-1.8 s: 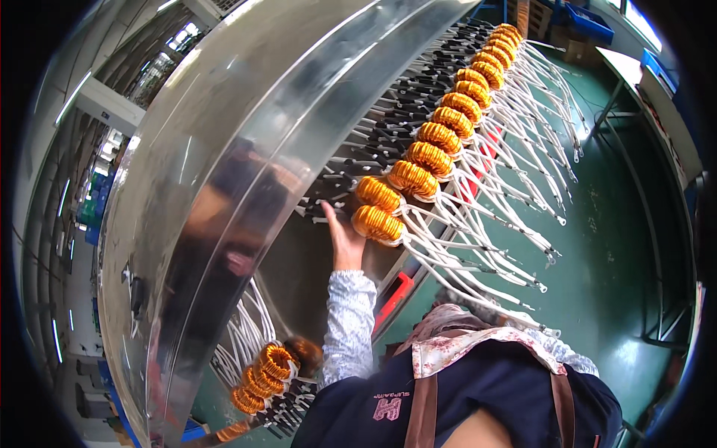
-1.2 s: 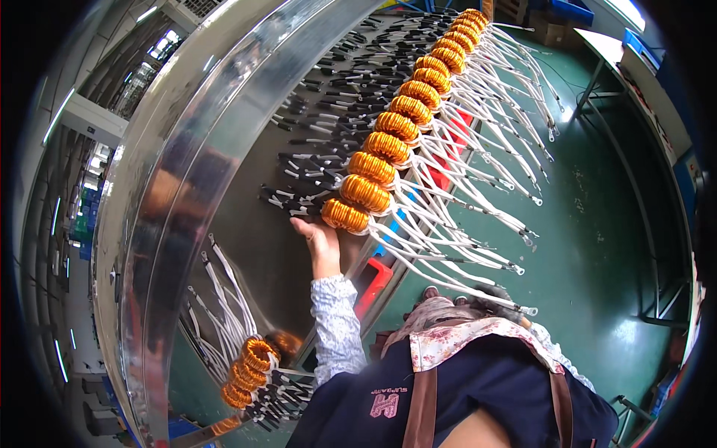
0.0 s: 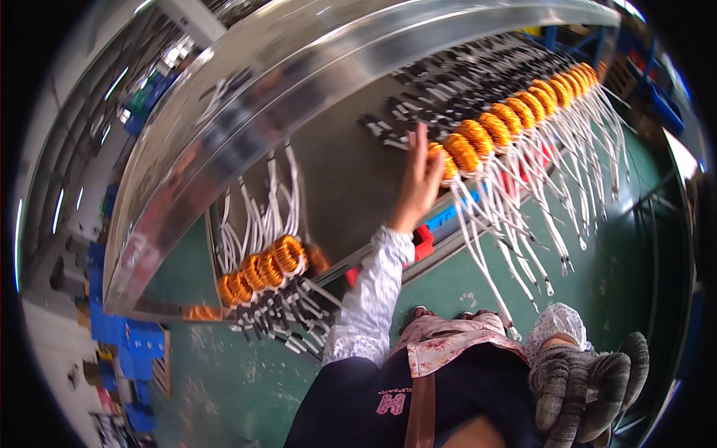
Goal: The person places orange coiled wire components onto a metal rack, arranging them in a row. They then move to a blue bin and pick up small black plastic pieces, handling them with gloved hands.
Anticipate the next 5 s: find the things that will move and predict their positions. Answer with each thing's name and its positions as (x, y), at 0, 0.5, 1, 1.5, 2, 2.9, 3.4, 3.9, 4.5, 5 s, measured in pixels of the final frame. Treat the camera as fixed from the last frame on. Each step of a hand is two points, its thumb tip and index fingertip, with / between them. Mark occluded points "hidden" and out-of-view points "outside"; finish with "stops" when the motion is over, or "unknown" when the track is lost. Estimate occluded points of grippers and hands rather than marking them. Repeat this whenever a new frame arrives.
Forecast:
pair of orange wire coils: (279, 261) (289, 264) (297, 269) (411, 306) (487, 254) (403, 190) (414, 186) (410, 188) (402, 189) (409, 183)
left hand: (441, 155)/(419, 126) (370, 298)/(353, 273) (376, 315)/(368, 295) (465, 329)/(466, 306) (452, 302)/(411, 226) (372, 162)/(390, 173) (411, 152)/(404, 121) (433, 158)/(434, 139) (415, 150)/(410, 129) (347, 299)/(346, 277)
right hand: (607, 417)/(609, 410) (304, 210)/(302, 212) (297, 209)/(296, 213) (512, 215)/(487, 217) (560, 261)/(545, 246) (468, 306)/(454, 299) (460, 215)/(495, 166) (439, 252)/(462, 205) (552, 216)/(556, 196) (332, 243)/(324, 241)

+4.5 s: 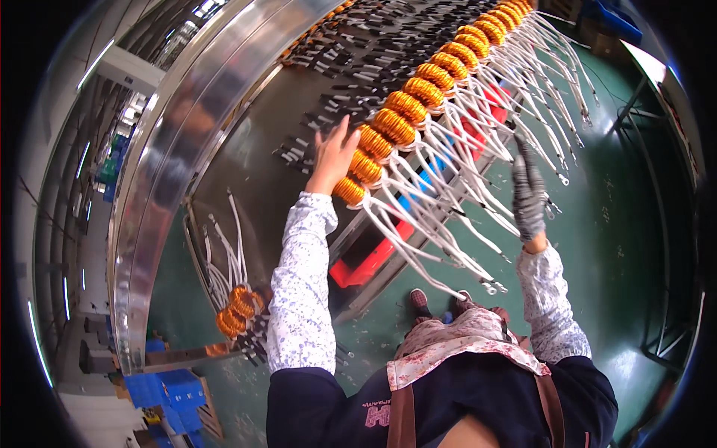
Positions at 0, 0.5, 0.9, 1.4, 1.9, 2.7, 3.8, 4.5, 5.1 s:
pair of orange wire coils: (240, 308) (240, 308) (261, 294) (245, 324) (340, 371) (329, 231) (339, 204) (318, 215) (318, 215)
single orange wire coil: (227, 325) (227, 325) (227, 325) (227, 325) (227, 325) (227, 325) (227, 325) (242, 298) (288, 375)
left hand: (356, 135)/(348, 116) (327, 301)/(320, 280) (326, 322)/(305, 304) (372, 337)/(368, 320) (435, 322)/(432, 299) (281, 236)/(286, 210) (300, 197)/(320, 191) (264, 300)/(241, 280) (326, 371)/(313, 338)
right hand: (517, 162)/(517, 139) (286, 254)/(285, 252) (242, 253)/(247, 263) (237, 258)/(241, 261) (392, 258)/(399, 315) (434, 224)/(413, 234) (379, 260)/(384, 239) (368, 301)/(362, 289) (310, 303)/(294, 282)

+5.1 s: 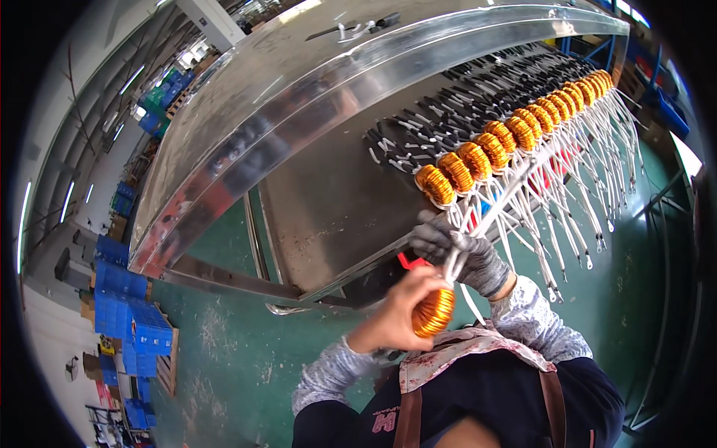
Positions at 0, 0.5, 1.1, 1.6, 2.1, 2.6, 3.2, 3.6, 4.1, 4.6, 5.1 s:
single orange wire coil: (432, 310) (500, 228) (399, 192) (413, 205) (427, 194) (427, 194) hidden hidden hidden hidden hidden
left hand: (432, 329)/(447, 281) (469, 317)/(470, 270) (370, 174)/(379, 173) (387, 186)/(402, 189) (371, 183)/(363, 182) (620, 267)/(620, 266) (654, 268)/(652, 272) (671, 231)/(671, 233) (656, 188)/(655, 189) (661, 137)/(661, 138) (619, 133)/(616, 134)
right hand: (470, 236)/(431, 222) (572, 187)/(570, 199) (449, 255)/(447, 232) (458, 324)/(454, 323) (529, 370)/(526, 371) (574, 374)/(571, 374) (591, 373)/(588, 374) (622, 335)/(618, 339) (663, 205)/(661, 205) (665, 196)/(663, 198) (672, 148)/(674, 153)

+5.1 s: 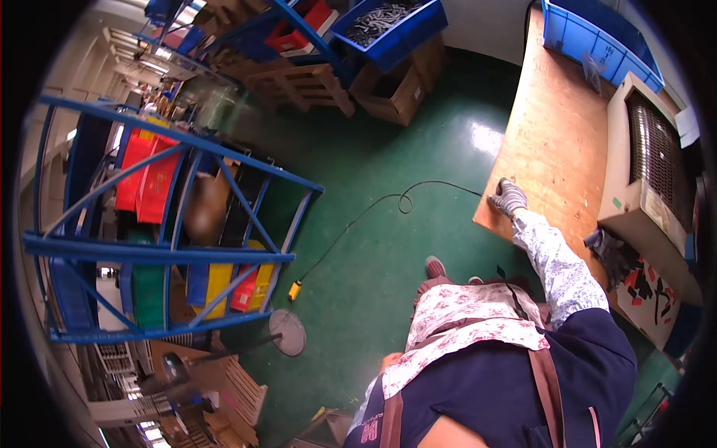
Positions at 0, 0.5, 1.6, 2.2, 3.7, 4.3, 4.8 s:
bunch of small black plastic pieces: hidden hidden hidden hidden (387, 42) (369, 20) (365, 17)
left hand: (401, 354)/(400, 352) (346, 207)/(347, 205) (388, 38)/(382, 20) (384, 39)/(387, 25) (386, 47)/(391, 43) (374, 15)/(377, 16) (366, 14)/(370, 16)
right hand: (493, 199)/(502, 194) (501, 211)/(514, 204) (471, 95)/(474, 100) (446, 71)/(446, 75) (442, 64)/(445, 68) (379, 14)/(390, 19) (359, 16)/(361, 21)

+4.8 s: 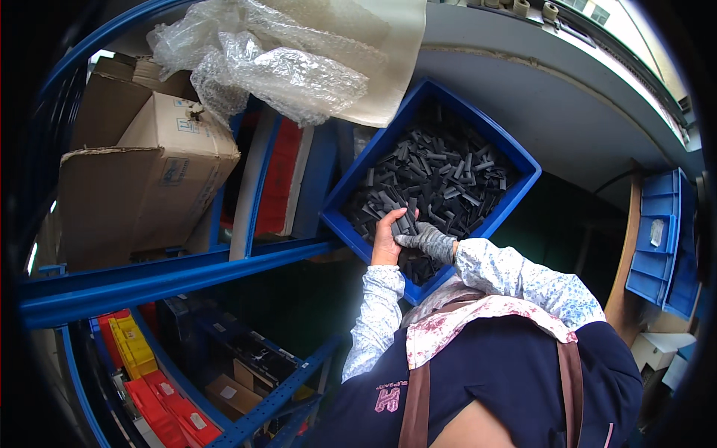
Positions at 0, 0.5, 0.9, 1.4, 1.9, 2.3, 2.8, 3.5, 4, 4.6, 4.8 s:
bunch of small black plastic pieces: (404, 223) (394, 220) (393, 224) (431, 209) (438, 251) (433, 262) (447, 271) (442, 262) (429, 245) (444, 275) (444, 276)
left hand: (403, 210)/(408, 205) (382, 199)/(389, 200) (381, 205)/(390, 207) (427, 190)/(435, 188) (445, 232)/(450, 234) (465, 274)/(470, 265) (469, 291)/(462, 261) (454, 261)/(455, 264) (444, 251)/(433, 224) (458, 290)/(455, 259) (462, 287)/(455, 251)
right hand: (397, 236)/(398, 239) (428, 238)/(433, 245) (446, 209)/(446, 210) (429, 225)/(429, 192) (434, 194)/(420, 181) (435, 278)/(412, 256) (420, 253)/(417, 252) (446, 158)/(443, 167) (416, 216)/(415, 211) (444, 282)/(431, 280) (439, 271)/(433, 268)

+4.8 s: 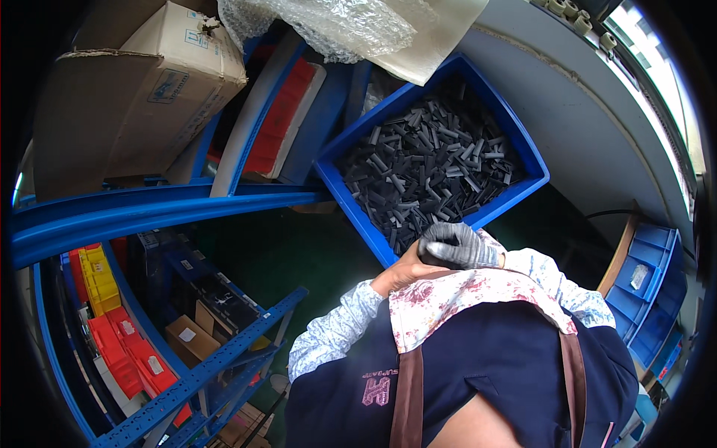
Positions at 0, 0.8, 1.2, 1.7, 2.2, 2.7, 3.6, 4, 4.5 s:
bunch of small black plastic pieces: (435, 255) (426, 260) (429, 243) (435, 246) (439, 246) (437, 248) (432, 251) (395, 207) (383, 187)
left hand: (450, 270)/(449, 231) (437, 267)/(448, 246) (436, 236)/(441, 223) (437, 238)/(442, 221) (455, 248)/(459, 227) (453, 257)/(458, 231) (440, 237)/(447, 234) (400, 200)/(401, 183) (392, 181)/(392, 173)
right hand: (432, 248)/(425, 245) (453, 196)/(424, 200) (436, 216)/(423, 198) (443, 213)/(422, 193) (434, 225)/(414, 213) (422, 228)/(417, 221) (425, 203)/(401, 203) (415, 219)/(405, 204) (416, 230)/(414, 233)

